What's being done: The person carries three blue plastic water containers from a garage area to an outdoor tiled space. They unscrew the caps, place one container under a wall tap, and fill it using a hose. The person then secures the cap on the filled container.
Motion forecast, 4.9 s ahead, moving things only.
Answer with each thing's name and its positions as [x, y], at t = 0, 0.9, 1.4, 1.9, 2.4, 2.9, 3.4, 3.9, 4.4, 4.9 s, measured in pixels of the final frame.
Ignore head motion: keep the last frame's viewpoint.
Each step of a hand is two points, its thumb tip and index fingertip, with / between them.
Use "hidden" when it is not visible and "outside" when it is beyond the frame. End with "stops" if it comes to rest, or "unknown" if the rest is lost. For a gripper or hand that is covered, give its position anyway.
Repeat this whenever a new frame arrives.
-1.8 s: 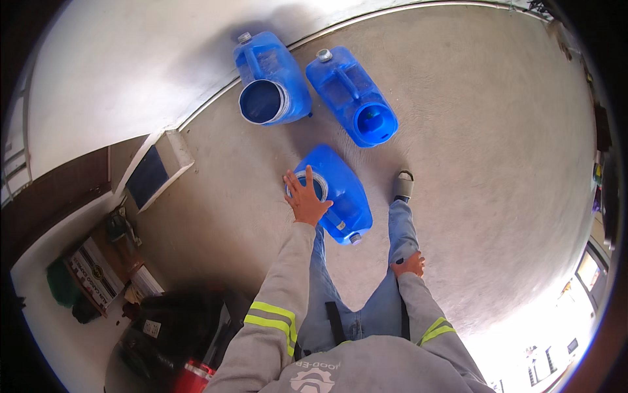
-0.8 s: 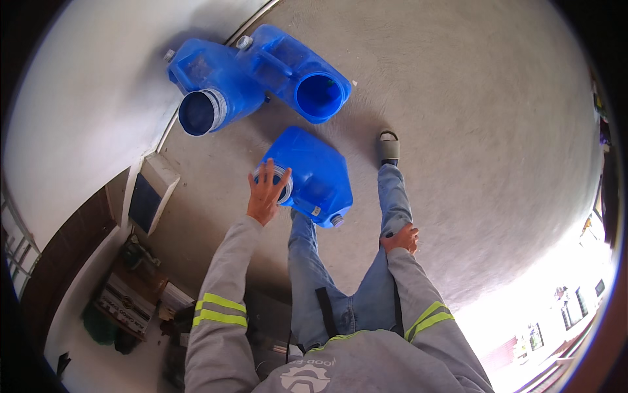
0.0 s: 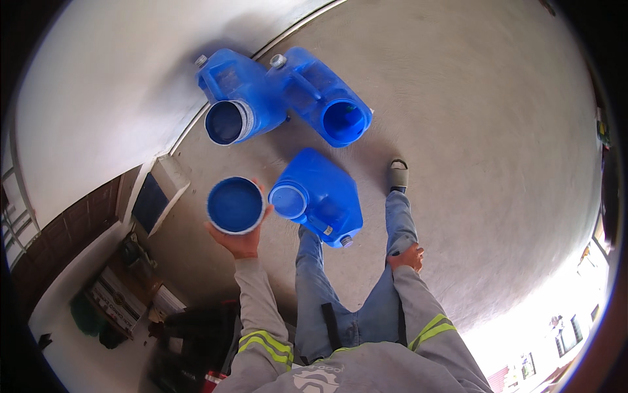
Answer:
blue screw cap with white printed seal: [235, 205] [215, 129] [213, 122] [222, 121] stops
left hand: [212, 222]/[231, 185] [206, 130]/[205, 136] [201, 122]/[202, 133] [211, 122]/[206, 132] [209, 125]/[208, 138] [201, 148]/[209, 153] [276, 196]/[272, 193] [277, 191]/[274, 188] [277, 190]/[274, 188] [273, 197]/[270, 194]

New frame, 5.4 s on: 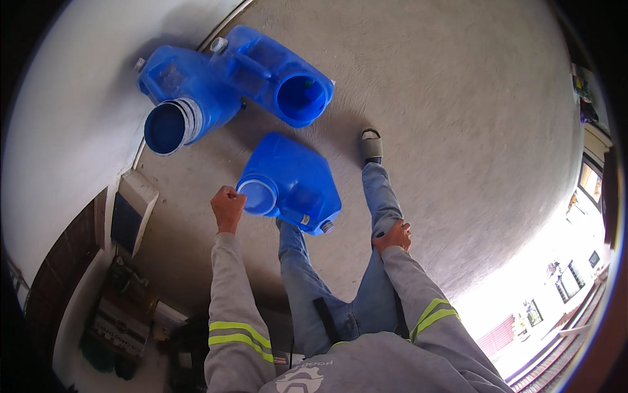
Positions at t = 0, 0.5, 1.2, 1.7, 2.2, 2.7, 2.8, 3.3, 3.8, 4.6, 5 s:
translucent round plastic inner lid: [255, 196] [222, 210] [160, 134] [165, 130] stops
left hand: [241, 197]/[236, 197] [210, 225]/[207, 228] [151, 151]/[150, 152] [157, 145]/[155, 148] [150, 159]/[150, 157] [289, 271]/[271, 271] [312, 272]/[286, 272] [328, 259]/[303, 260] [326, 252]/[304, 253] [322, 246]/[302, 250] [317, 245]/[298, 250]
right hand: [377, 240]/[402, 224] [379, 240]/[403, 223] [378, 243]/[404, 225] [377, 243]/[403, 225] [377, 242]/[403, 224] [384, 223]/[409, 199] [386, 219]/[410, 194] [385, 215]/[412, 200] [320, 207]/[333, 183] [299, 201]/[311, 200] [300, 203]/[313, 200]

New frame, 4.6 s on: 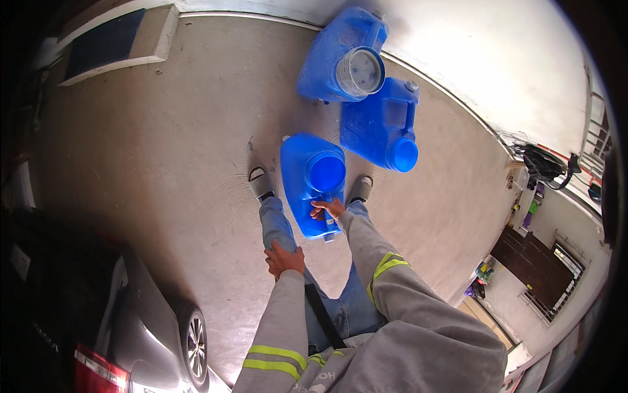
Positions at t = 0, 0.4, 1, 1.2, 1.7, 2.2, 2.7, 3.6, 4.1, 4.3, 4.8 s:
blue plastic water container with sticker on handle: [313, 186] [314, 184] [337, 215] [360, 244] [368, 262] [360, 254] [361, 244] [364, 237] [366, 229] [367, 226] [367, 222]
left hand: [299, 250]/[273, 242] [296, 246]/[271, 239] [289, 243]/[269, 241] [295, 221]/[286, 219] [309, 224]/[320, 228] [307, 222]/[318, 223] [308, 220]/[317, 221] stops
right hand: [310, 202]/[314, 208] [307, 204]/[321, 210] [341, 233]/[349, 238] [368, 270]/[377, 275] [385, 299]/[395, 304] [381, 282]/[383, 291] [390, 266]/[387, 274] [405, 248]/[396, 257] [407, 238]/[399, 248] [408, 235]/[400, 243] [404, 226]/[397, 235]

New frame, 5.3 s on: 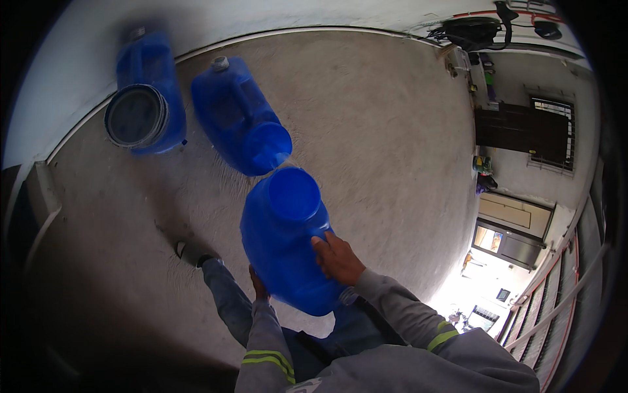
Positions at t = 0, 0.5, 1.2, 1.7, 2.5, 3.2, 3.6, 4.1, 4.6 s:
blue plastic water container with sticker on handle: [291, 241] [295, 260] [234, 245] [228, 243] stops
blue screw cap with white printed seal: [134, 116] [134, 116] [134, 116] [134, 116] [134, 116] [158, 259] [198, 260] [213, 249] [171, 269]
translucent round plastic inner lid: [132, 116] [132, 116] [132, 116] [132, 116] [132, 116] [159, 259] [163, 262] [168, 266] [172, 270]
left hand: [251, 262]/[261, 256] [250, 261]/[259, 252] [260, 320]/[240, 316] [254, 320]/[239, 317] [114, 147]/[109, 158] [129, 269]/[121, 269] [183, 271]/[171, 270] [223, 255]/[214, 253] [160, 275]/[147, 276]
right hand: [314, 237]/[318, 248] [317, 296]/[323, 278] [256, 275]/[258, 259] [244, 272]/[247, 259] [288, 260]/[288, 247] [337, 253]/[341, 246] [342, 264]/[345, 255] [344, 273]/[346, 264] [244, 269]/[241, 252]

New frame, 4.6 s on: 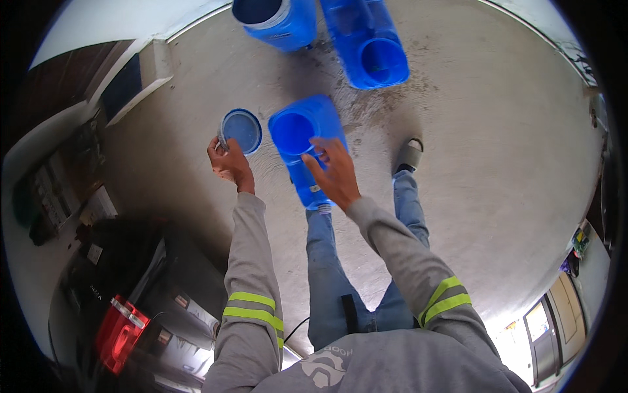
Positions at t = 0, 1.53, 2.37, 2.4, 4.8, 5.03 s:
blue screw cap with white printed seal: [240, 132] [267, 229] [271, 216] [272, 215] [246, 248] [253, 230]
translucent round plastic inner lid: [240, 132] hidden [273, 217] [274, 217] [315, 183] [296, 134]
left hand: [232, 141]/[221, 138] [279, 240]/[262, 239] [277, 242]/[265, 229] [278, 241]/[266, 228] [269, 261]/[231, 238] [276, 238]/[235, 221]
right hand: [308, 164]/[315, 147] [284, 216]/[269, 222] [277, 243]/[280, 197] [277, 242]/[281, 197] [311, 211]/[306, 187] [305, 155]/[287, 133]

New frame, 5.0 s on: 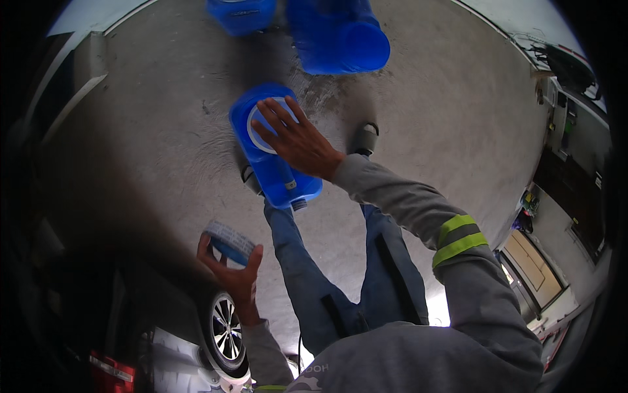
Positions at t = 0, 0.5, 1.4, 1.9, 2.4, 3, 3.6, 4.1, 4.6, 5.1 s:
blue plastic water container with red spigot: [338, 34] [338, 34] [338, 34] [338, 34] [338, 34] [339, 23] [459, 74] [449, 202] [419, 289] [408, 348]
blue screw cap with white printed seal: [230, 245] [229, 188] [264, 119] [261, 123] [261, 123] [261, 123] [261, 123] [261, 123] [261, 123] hidden
blue screw cap with white seal: outside outside outside outside outside [209, 40] [470, 276] [474, 280] [477, 283] [511, 234]
left hand: [258, 249]/[205, 238] [260, 190]/[208, 180] [287, 125]/[244, 98] [312, 102]/[253, 80] [235, 14]/outside [247, 93]/[246, 91] [478, 261]/[478, 261] [502, 216]/[503, 210] [482, 273]/[482, 274] [505, 235]/[505, 233]
right hand: [274, 149]/[256, 125] [261, 159]/[249, 128] [363, 186]/[369, 167] [411, 186]/[413, 173] [446, 122]/[443, 107] [350, 20]/[349, 20] [444, 98]/[422, 74] [414, 240]/[406, 222] [424, 289]/[428, 282] [402, 361]/[400, 364]

